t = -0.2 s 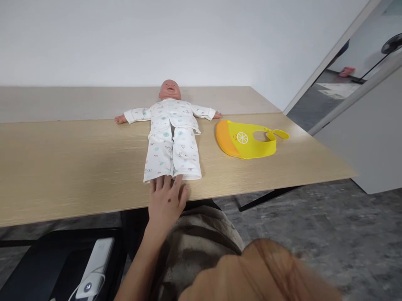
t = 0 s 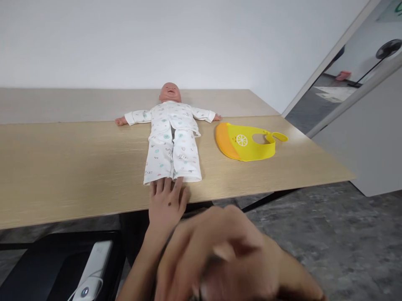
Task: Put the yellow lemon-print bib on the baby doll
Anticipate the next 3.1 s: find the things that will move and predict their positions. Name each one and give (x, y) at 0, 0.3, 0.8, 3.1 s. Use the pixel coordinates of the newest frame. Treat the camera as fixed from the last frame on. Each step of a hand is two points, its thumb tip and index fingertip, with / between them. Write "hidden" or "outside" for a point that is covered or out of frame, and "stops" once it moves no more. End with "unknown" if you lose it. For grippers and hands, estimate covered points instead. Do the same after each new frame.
yellow lemon-print bib: (246, 142) (246, 142) (247, 142) (170, 117)
left hand: (184, 191)/(181, 179) (184, 190)/(182, 178) (184, 190)/(182, 179) (154, 94)/(158, 98)
right hand: (208, 287)/(181, 270) (264, 167)/(260, 158) (273, 159)/(270, 153) (180, 93)/(180, 86)

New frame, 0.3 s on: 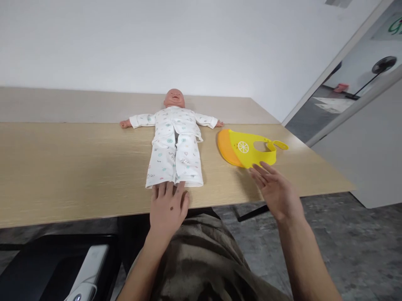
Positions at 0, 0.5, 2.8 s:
yellow lemon-print bib: (246, 149) (248, 149) (173, 122)
left hand: (186, 195)/(184, 182) (185, 195)/(183, 184) (159, 99)/(163, 102)
right hand: (265, 175)/(261, 165) (274, 166)/(271, 161) (185, 99)/(185, 93)

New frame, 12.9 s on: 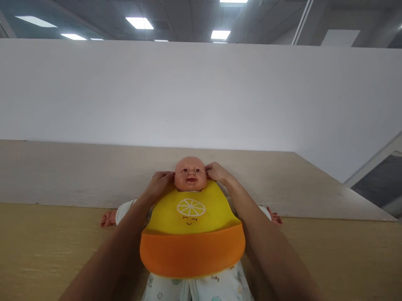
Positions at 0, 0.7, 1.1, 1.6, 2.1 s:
yellow lemon-print bib: (192, 224) (191, 219) (191, 212) (190, 206) (191, 215)
left hand: (177, 173)/(177, 182) (175, 180)/(177, 182) (168, 191)/(169, 186) (168, 188)/(164, 191) (132, 255)/(142, 238)
right hand: (209, 178)/(203, 180) (205, 183)/(202, 182) (216, 193)/(211, 186) (218, 198)/(214, 190) (254, 242)/(245, 225)

